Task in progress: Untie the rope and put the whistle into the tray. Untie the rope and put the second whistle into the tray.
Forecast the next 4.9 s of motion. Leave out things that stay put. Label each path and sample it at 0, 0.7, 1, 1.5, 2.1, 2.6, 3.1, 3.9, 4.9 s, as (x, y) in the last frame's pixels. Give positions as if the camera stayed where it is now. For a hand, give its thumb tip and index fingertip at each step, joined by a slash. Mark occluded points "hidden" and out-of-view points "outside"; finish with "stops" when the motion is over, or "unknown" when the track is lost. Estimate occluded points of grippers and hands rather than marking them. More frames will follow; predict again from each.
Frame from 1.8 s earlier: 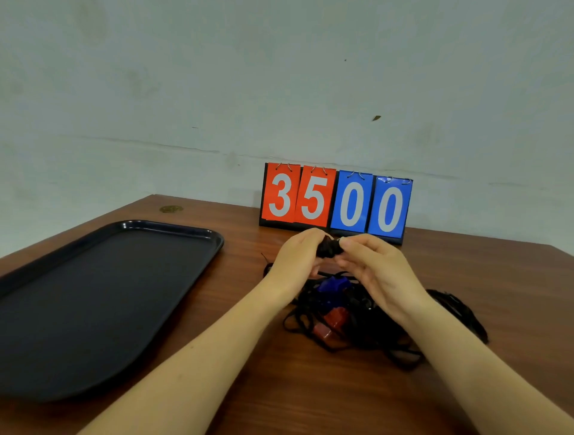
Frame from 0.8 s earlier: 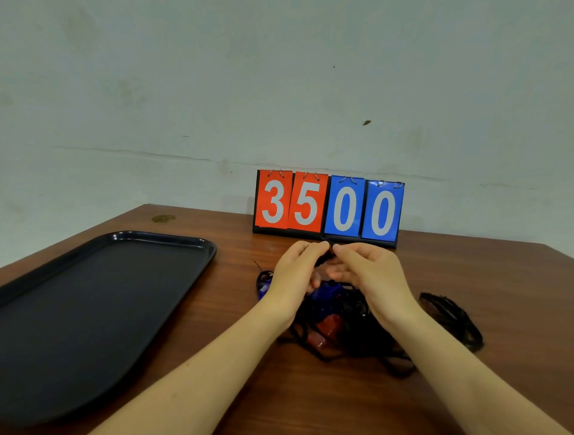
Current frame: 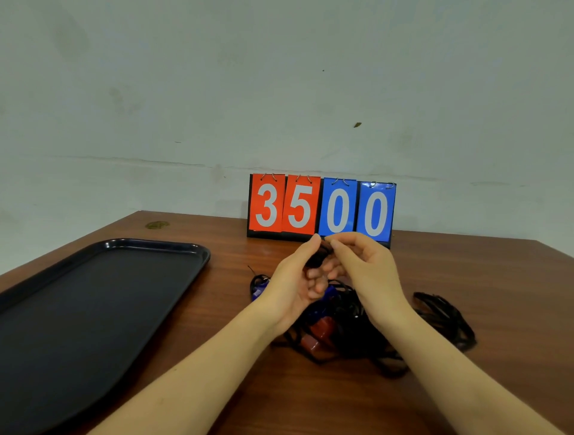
red whistle with black cord: (317, 257) (312, 254) (310, 254) (321, 249) (179, 282) (99, 274) (107, 255) (101, 257) (101, 257)
red whistle with black cord: (318, 333) (318, 333) (318, 333) (318, 333) (318, 333) (318, 333) hidden hidden (314, 293)
left hand: (320, 236)/(338, 247) (310, 237)/(320, 268) (307, 236)/(324, 262) (289, 232)/(307, 252) (84, 242)/(90, 245) outside outside (229, 304)/(244, 297) (321, 295)/(322, 298)
right hand: (331, 241)/(324, 240) (325, 245)/(315, 251) (318, 248)/(312, 239) (322, 245)/(326, 230) (177, 268)/(172, 251) (86, 264)/(102, 257) (94, 244)/(125, 239) (287, 316)/(276, 307) (376, 298)/(371, 300)

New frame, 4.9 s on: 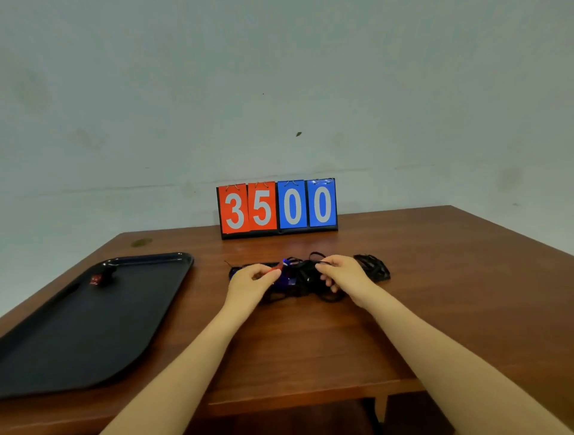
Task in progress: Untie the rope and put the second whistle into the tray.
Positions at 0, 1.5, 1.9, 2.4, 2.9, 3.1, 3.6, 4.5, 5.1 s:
red whistle with black cord: (274, 269) (255, 240) (244, 231) (261, 241) (273, 252) (275, 254) (276, 260) (247, 243) (254, 226)
left hand: (279, 270)/(280, 272) (262, 235)/(259, 234) (252, 228)/(250, 228) (270, 244)/(272, 237) (284, 241)/(292, 240) (287, 240)/(295, 236) (291, 243)/(295, 257) (248, 228)/(255, 228) (254, 219)/(261, 213)
right hand: (318, 265)/(315, 267) (316, 224)/(308, 230) (358, 196)/(348, 195) (306, 231)/(297, 244) (303, 229)/(302, 247) (299, 234)/(302, 251) (299, 236)/(302, 253) (340, 212)/(329, 218) (275, 250)/(276, 264)

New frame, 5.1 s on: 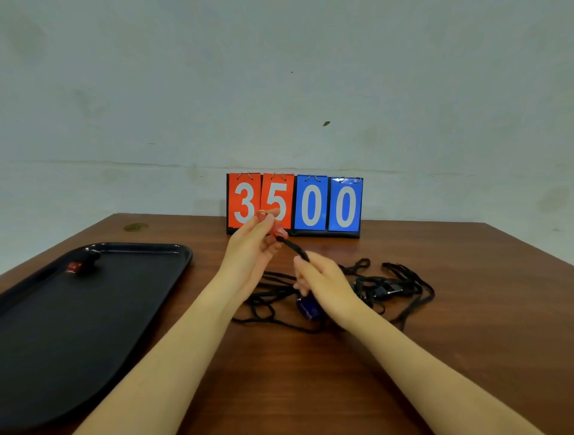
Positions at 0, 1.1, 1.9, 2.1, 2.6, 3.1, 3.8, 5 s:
red whistle with black cord: (272, 226) (289, 247) (310, 252) (312, 246) (300, 252) (295, 259) (307, 246) (315, 257)
left hand: (273, 217)/(281, 211) (286, 237)/(299, 242) (306, 249)/(315, 242) (305, 244)/(316, 237) (292, 242)/(299, 238) (292, 249)/(297, 242) (296, 242)/(308, 236) (307, 250)/(319, 245)
right hand: (295, 259)/(295, 277) (283, 282)/(284, 294) (321, 237)/(311, 247) (315, 242)/(304, 250) (292, 270)/(287, 277) (290, 275)/(289, 288) (310, 250)/(299, 260) (324, 238)/(315, 254)

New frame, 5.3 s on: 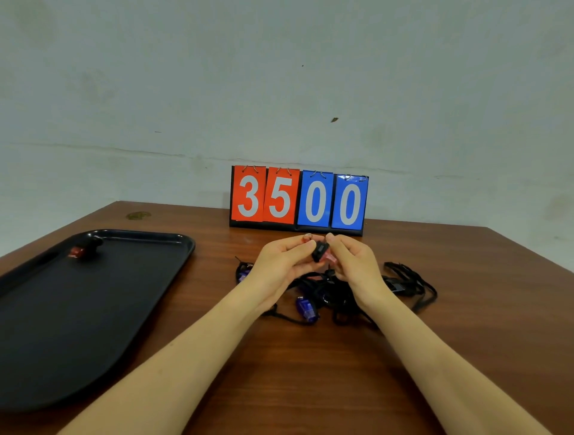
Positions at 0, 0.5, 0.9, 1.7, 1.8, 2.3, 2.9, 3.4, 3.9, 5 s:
red whistle with black cord: (322, 252) (306, 243) (298, 241) (313, 258) (313, 259) (310, 244) (301, 243) (307, 259) (318, 248) (318, 257)
left hand: (314, 243)/(328, 239) (297, 234)/(307, 231) (288, 233)/(296, 227) (308, 249)/(315, 240) (309, 250)/(317, 241) (301, 237)/(311, 231) (293, 237)/(298, 230) (304, 248)/(308, 237) (310, 241)/(317, 238) (313, 242)/(318, 242)
right hand: (329, 233)/(314, 239) (317, 244)/(303, 249) (301, 262)/(290, 258) (324, 244)/(315, 252) (325, 245)/(315, 249) (322, 244)/(307, 249) (304, 260)/(296, 268) (312, 249)/(314, 253) (330, 245)/(322, 252) (325, 252)/(322, 247)

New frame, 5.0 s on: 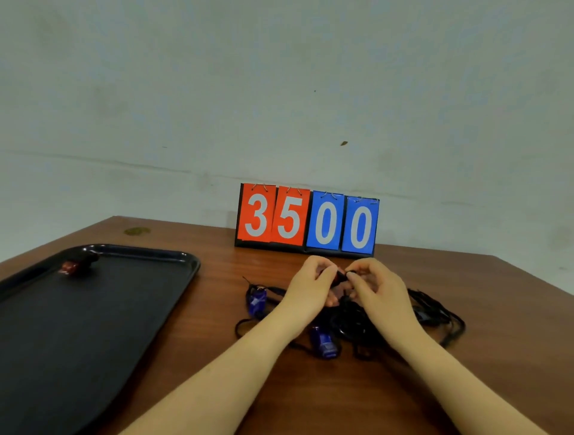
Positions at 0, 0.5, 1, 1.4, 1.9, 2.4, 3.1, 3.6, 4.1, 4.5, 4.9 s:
red whistle with black cord: (339, 280) (335, 281) (339, 285) (338, 289) (336, 283) (336, 276) (334, 278) (331, 281) (353, 280) (334, 297) (182, 315)
left hand: (334, 263)/(338, 264) (324, 257)/(335, 276) (342, 266)/(342, 282) (341, 267)/(341, 283) (338, 267)/(338, 278) (334, 261)/(340, 278) (332, 257)/(349, 275) (332, 260)/(346, 262) (327, 253)/(333, 250) (266, 251)/(279, 244) (16, 308)/(30, 293)
right hand: (346, 274)/(344, 269) (347, 274)/(338, 268) (346, 274)/(335, 275) (344, 277)/(336, 277) (344, 276)/(338, 274) (346, 272)/(339, 273) (344, 269)/(337, 268) (331, 278)/(334, 260) (356, 270)/(353, 256) (335, 287)/(336, 283) (179, 304)/(184, 310)

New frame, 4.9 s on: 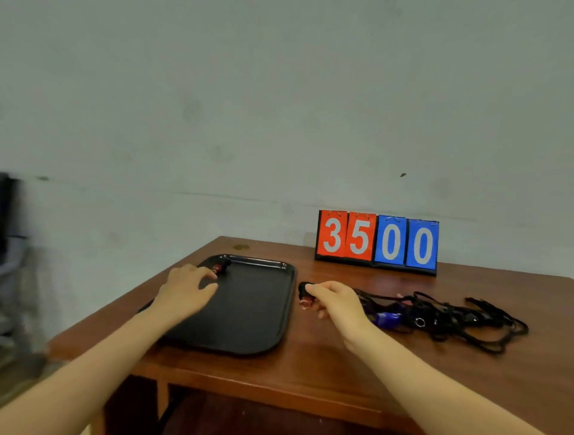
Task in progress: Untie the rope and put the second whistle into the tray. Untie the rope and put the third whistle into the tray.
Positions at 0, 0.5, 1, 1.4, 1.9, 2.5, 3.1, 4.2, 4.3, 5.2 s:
red whistle with black cord: (307, 294) (241, 271) stops
blue whistle with black cord: (387, 319) (387, 319) (387, 319) (387, 319) (387, 318) (387, 316) (366, 264) (336, 271) (350, 275) (329, 260)
left hand: (216, 284)/(217, 278) (168, 289)/(173, 284) (166, 287)/(173, 285) (165, 286)/(174, 285) (230, 280)/(236, 279) (406, 321)/(400, 307) (367, 254)/(370, 257) (334, 259)/(341, 262) (359, 253)/(363, 268) (328, 245)/(334, 249)
right hand: (307, 286)/(307, 292) (237, 267)/(241, 267) (242, 262)/(245, 275) (252, 263)/(253, 275) (314, 264)/(306, 269) (438, 319)/(427, 314) (391, 272)/(385, 267) (442, 251)/(425, 251) (411, 270)/(402, 280) (415, 270)/(416, 285)

